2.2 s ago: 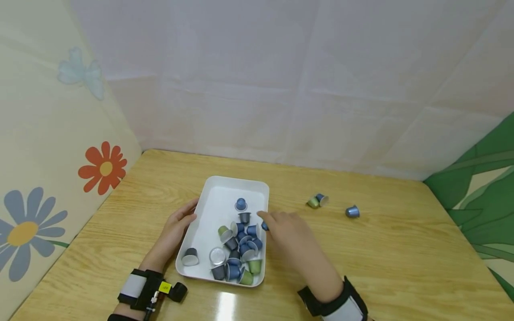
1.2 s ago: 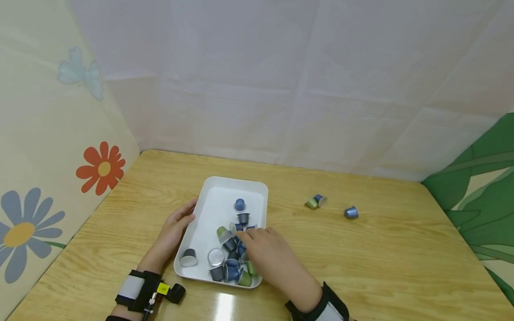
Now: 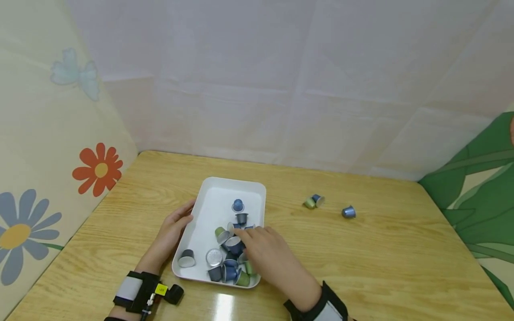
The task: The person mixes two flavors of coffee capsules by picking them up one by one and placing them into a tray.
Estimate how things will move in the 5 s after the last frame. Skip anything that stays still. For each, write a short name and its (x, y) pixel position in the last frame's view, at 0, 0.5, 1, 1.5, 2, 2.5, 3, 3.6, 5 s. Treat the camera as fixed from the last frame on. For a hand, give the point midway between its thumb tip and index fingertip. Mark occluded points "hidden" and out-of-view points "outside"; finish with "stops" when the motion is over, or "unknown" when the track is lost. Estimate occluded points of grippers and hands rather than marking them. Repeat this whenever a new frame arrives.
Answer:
blue coffee capsule: (349, 212) (349, 212) (349, 212) (349, 212) (349, 212) (349, 212) (348, 213) (349, 212) (289, 209)
right hand: (251, 240) (266, 228) (290, 212) (320, 201) (349, 201) (356, 207) (352, 213) (355, 209) (296, 207)

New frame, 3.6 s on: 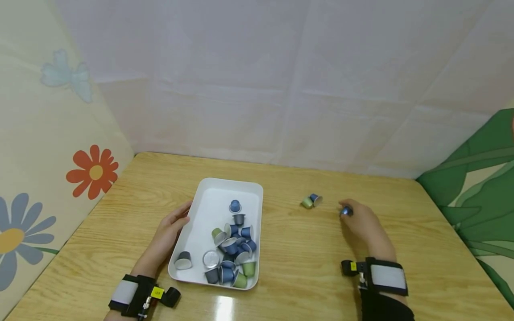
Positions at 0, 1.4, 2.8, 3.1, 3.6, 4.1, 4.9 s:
blue coffee capsule: (346, 211) (285, 209) (242, 236) (242, 236) (245, 235) (249, 232) (249, 233)
right hand: (352, 208) (292, 207) (251, 239) (251, 239) (252, 236) (251, 228) (297, 204)

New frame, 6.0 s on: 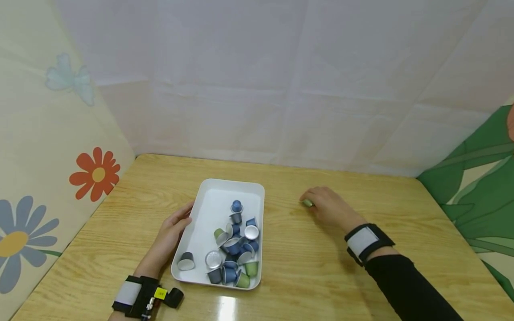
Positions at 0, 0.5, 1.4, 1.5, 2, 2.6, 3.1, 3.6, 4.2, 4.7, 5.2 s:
green coffee capsule: (308, 202) (307, 202) (280, 217) (275, 220) (256, 240) (248, 246) (245, 246) (244, 246) (243, 243) stops
right hand: (317, 206) (317, 205) (287, 219) (282, 222) (265, 243) (256, 249) (254, 249) (253, 249) (255, 247) (264, 237) (273, 230)

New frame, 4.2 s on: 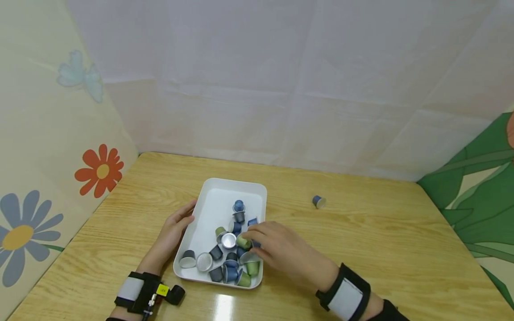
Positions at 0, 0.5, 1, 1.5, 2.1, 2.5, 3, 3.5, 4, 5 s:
right hand: (257, 246) (266, 236) (274, 230) (286, 218) (300, 211) (309, 208) (320, 200) (323, 201) (325, 202) (319, 209)

